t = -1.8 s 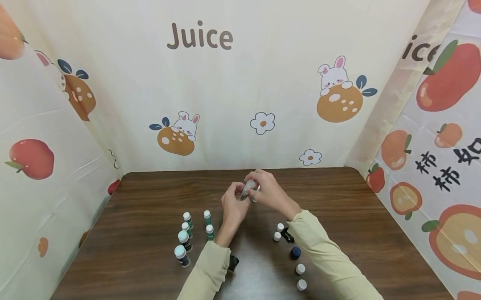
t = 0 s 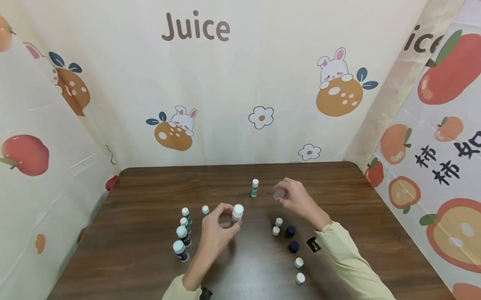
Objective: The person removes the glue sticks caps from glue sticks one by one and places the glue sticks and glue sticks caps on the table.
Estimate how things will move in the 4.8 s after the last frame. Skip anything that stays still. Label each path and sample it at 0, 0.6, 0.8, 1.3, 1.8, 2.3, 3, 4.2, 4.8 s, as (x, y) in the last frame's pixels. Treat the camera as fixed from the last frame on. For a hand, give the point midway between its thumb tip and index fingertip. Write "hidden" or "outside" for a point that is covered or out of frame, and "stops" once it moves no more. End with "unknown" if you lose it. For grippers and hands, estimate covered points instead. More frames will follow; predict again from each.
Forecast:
white glue stick: (237, 215) (224, 231) (216, 236) (209, 238) stops
wide clear glue stick cap: (279, 194) (282, 208) (282, 210) (281, 212) stops
left hand: (238, 219) (226, 236) (216, 240) (209, 242) (207, 239) (218, 218) (246, 195) (257, 188) (260, 185)
right hand: (276, 197) (280, 211) (279, 214) (279, 214) (282, 217) (290, 208) (287, 190) (264, 185) (268, 179)

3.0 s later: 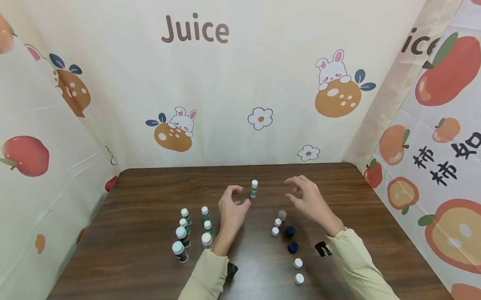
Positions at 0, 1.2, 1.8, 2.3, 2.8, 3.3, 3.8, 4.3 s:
green glue stick: (254, 189) (255, 188) (257, 184) (256, 194) (254, 198) (242, 199) (236, 210) (233, 213)
small clear glue stick cap: (255, 183) (256, 183) (261, 179) (266, 190) (269, 192) (283, 192) (294, 211) (292, 219)
left hand: (245, 196) (256, 189) (259, 186) (260, 196) (256, 200) (245, 199) (236, 213) (233, 216)
right hand: (286, 191) (263, 186) (267, 180) (264, 194) (267, 196) (281, 196) (293, 213) (293, 222)

